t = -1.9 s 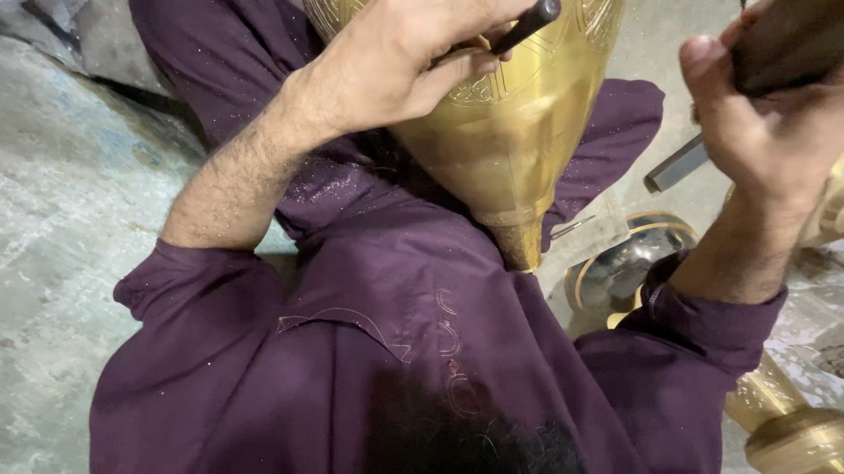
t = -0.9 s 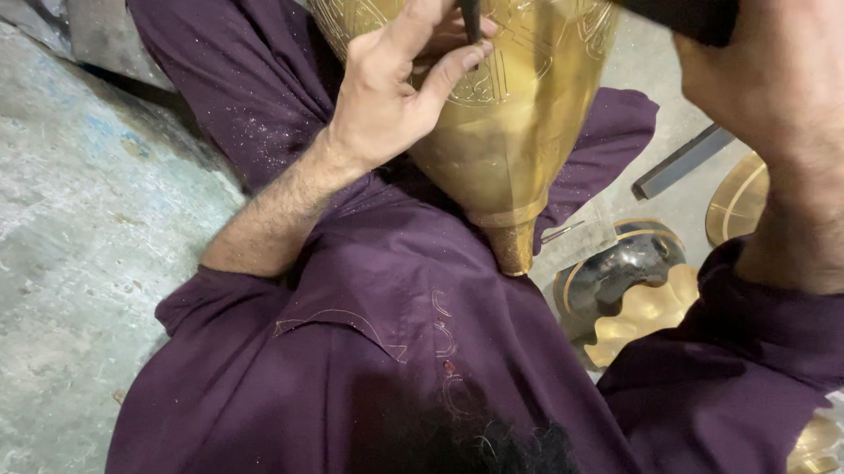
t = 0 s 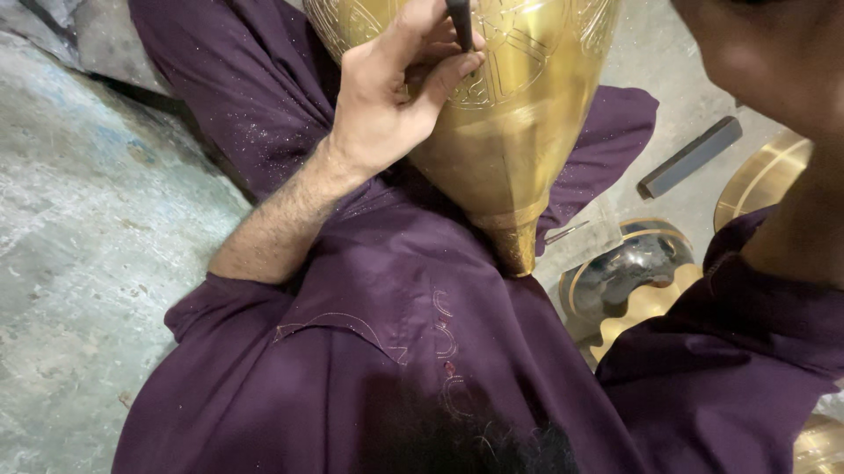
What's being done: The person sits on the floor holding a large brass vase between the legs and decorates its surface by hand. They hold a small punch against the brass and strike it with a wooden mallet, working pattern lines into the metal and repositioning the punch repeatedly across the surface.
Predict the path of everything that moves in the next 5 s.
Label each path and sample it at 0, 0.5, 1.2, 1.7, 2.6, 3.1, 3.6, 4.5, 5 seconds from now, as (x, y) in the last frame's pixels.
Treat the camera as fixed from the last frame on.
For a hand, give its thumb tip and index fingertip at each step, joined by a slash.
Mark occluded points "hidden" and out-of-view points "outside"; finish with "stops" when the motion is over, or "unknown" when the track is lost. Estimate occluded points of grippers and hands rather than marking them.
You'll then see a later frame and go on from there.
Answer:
small dark metal punch: (462, 26) (500, 27) (509, 25) outside (577, 117) (567, 114) (484, 84) (517, 83) (538, 83)
wooden block mallet: (691, 5) (701, 1) (657, 40) (695, 164) (662, 154) (666, 145) (612, 71) (461, 66) (679, 85)
left hand: (469, 62)/outside (482, 66)/(491, 8) (478, 64)/(518, 17) (394, 43)/outside (532, 129)/(583, 109) (520, 124)/(585, 100) (483, 107)/(480, 64) (459, 104)/(431, 72) (500, 107)/(538, 68)
right hand: (699, 29)/(711, 32) (705, 38)/(733, 39) (657, 93)/(690, 79) (584, 164)/(606, 159) (611, 158)/(647, 148) (641, 144)/(686, 131) (690, 102)/(701, 77) (642, 76)/(642, 74) (666, 113)/(689, 87)

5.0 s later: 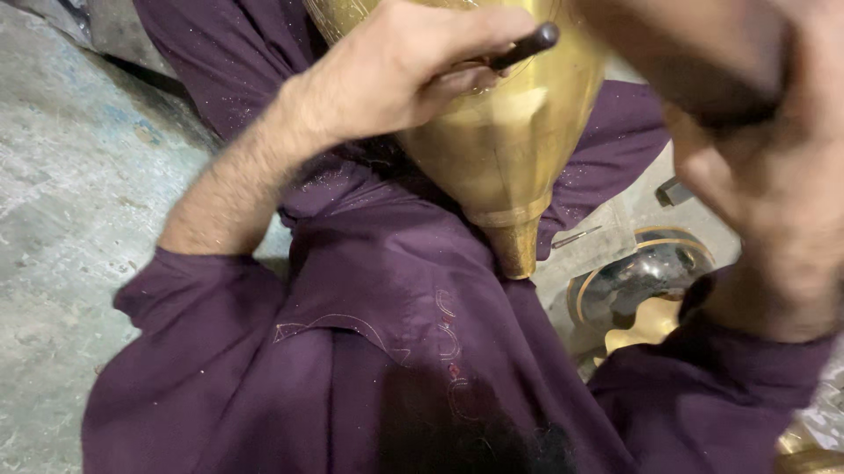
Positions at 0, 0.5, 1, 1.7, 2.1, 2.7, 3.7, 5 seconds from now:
small dark metal punch: (524, 49) (555, 131) (560, 122) (549, 64) (554, 90) (519, 33) (413, 53) (506, 117)
wooden block mallet: (692, 55) (679, 206) (606, 136) (626, 132) (758, 151) (806, 18) outside (613, 183)
left hand: (484, 78)/(522, 28) (512, 126)/(564, 132) (509, 130)/(569, 121) (496, 84)/(567, 50) (503, 107)/(563, 86) (490, 72)/(519, 17) (451, 74)/(412, 33) (466, 107)/(529, 117)
right hand: (678, 90)/(703, 56) (613, 156)/(649, 155) (591, 178)/(623, 157) (605, 167)/(644, 150) (638, 165)/(683, 146) (731, 73)/(798, 20) (678, 25)/(673, 21) (619, 132)/(650, 134)

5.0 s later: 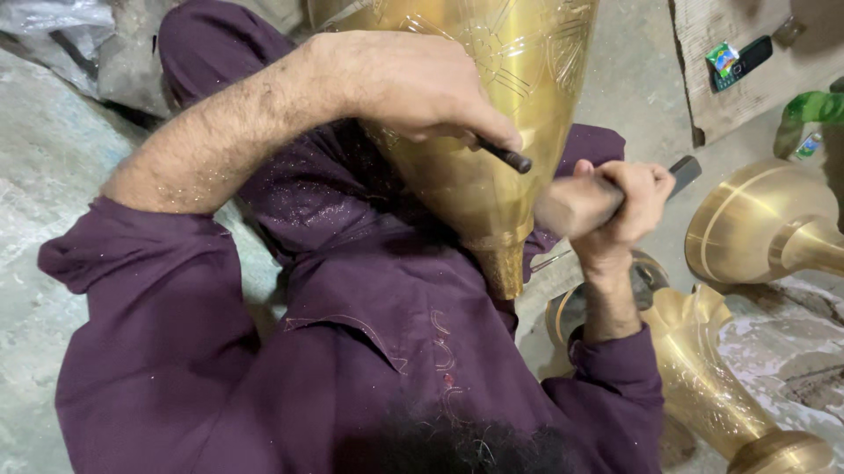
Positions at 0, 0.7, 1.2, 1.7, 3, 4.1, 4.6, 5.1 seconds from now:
small dark metal punch: (502, 154) (475, 40) (438, 28) (415, 24) (414, 52) (442, 64) (464, 49) (481, 32)
wooden block mallet: (580, 205) (664, 201) (575, 88) hidden hidden (559, 41) (704, 25) outside
left hand: (470, 147)/(521, 154) (465, 75)/(488, 38) (451, 57)/outside (430, 53)/outside (414, 76)/(407, 33) (427, 92)/(443, 33) (449, 86)/(465, 23) (468, 72)/(472, 4)
right hand: (581, 166)/(605, 166) (585, 176)/(615, 169) (585, 134)/(611, 120) (633, 34)/(652, 35) (629, 45)/(634, 75) (630, 57)/(635, 69) (658, 36)/(666, 46) outside

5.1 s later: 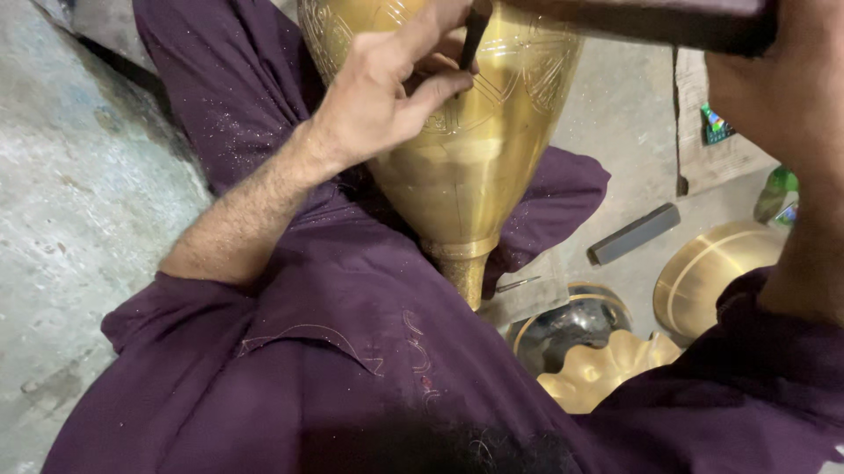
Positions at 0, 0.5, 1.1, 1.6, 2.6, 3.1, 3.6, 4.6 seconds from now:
small dark metal punch: (472, 39) (462, 31) (433, 70) (426, 71) (430, 70) (434, 46) (465, 42) (523, 103)
wooden block mallet: (646, 20) outside (498, 5) (433, 22) (495, 12) (602, 19) (708, 26) (627, 107)
left hand: (457, 78)/(465, 9) (475, 64)/(454, 3) (451, 79)/(422, 53) (450, 83)/(426, 60) (444, 80)/(420, 54) (452, 74)/(428, 23) (460, 80)/(468, 14) (488, 123)/(537, 87)
right hand: (706, 32)/(714, 46) outside outside outside/(696, 11) outside/(711, 46) unknown

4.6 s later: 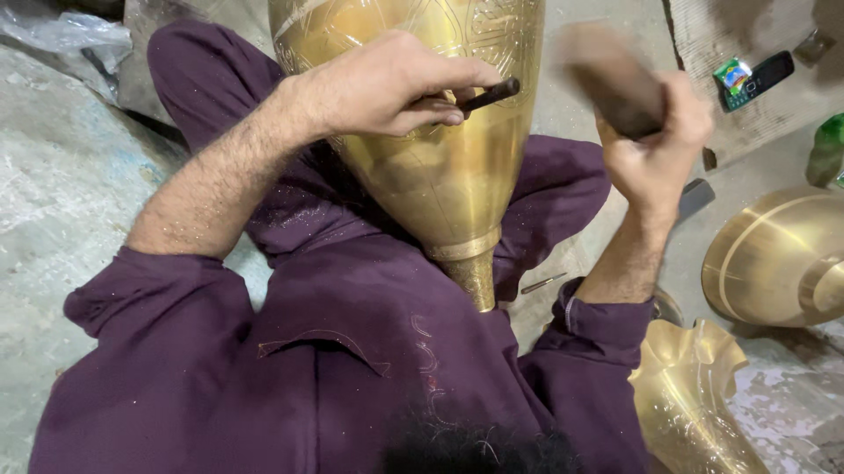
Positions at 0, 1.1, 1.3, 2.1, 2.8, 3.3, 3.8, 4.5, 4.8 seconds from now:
small dark metal punch: (489, 96) (495, 170) (494, 183) (500, 170) (496, 119) (460, 87) (405, 79) (445, 70) (459, 64)
wooden block mallet: (611, 82) (590, 215) (560, 207) (562, 205) (704, 147) (712, 49) (554, 34) (611, 1) outside
left hand: (461, 121)/(498, 78) (457, 174)/(507, 178) (456, 176)/(507, 188) (459, 169)/(514, 181) (468, 137)/(515, 107) (445, 116)/(463, 63) (424, 98)/(402, 60) (455, 97)/(437, 53) (462, 98)/(451, 45)
right hand: (603, 103)/(629, 103) (573, 181)/(594, 187) (561, 193)/(579, 200) (560, 201)/(587, 199) (618, 147)/(644, 140) (656, 85)/(683, 54) (676, 26)/(668, 12) outside outside

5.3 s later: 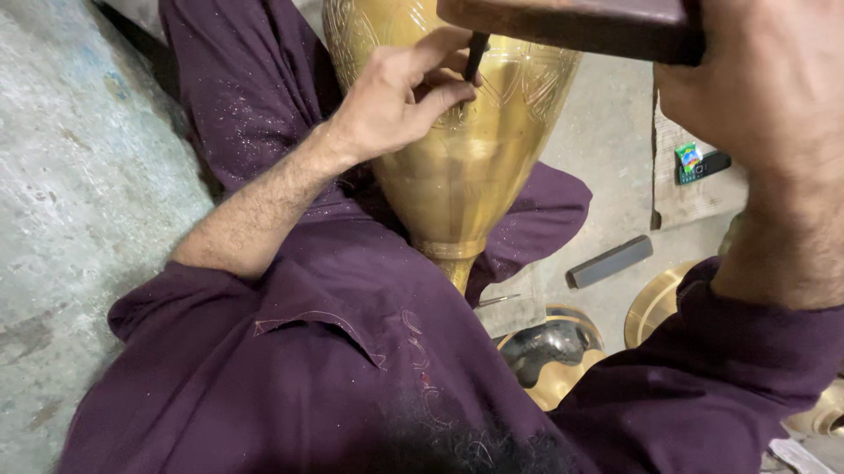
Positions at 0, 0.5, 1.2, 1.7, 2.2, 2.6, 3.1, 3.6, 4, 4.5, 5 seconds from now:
small dark metal punch: (475, 59) (429, 65) (434, 84) (470, 69) (500, 93) (489, 81) (477, 120) (501, 137) (500, 151) (433, 22) (427, 43)
wooden block mallet: (574, 24) (535, 32) (496, 56) (660, 81) (589, 110) (553, 135) (572, 144) (612, 175) (614, 216) (549, 177) (690, 74)
left hand: (471, 88)/(477, 45) (448, 92)/(430, 51) (447, 105)/(434, 64) (460, 100)/(475, 41) (467, 117)/(506, 75) (465, 112)/(500, 64) (455, 134)/(487, 105) (462, 150)/(520, 126) (459, 156)/(517, 145) (433, 54)/(442, 0) (441, 68)/(430, 12)
right hand: (694, 60)/(706, 28) (680, 52)/(678, 46) (666, 64)/(681, 93) (652, 95)/(670, 101) (616, 158)/(644, 144) (560, 181)/(587, 172) (618, 180)/(640, 159) (588, 194)/(616, 175) (562, 203)/(574, 211) (532, 210)/(558, 207) (634, 97)/(668, 80)

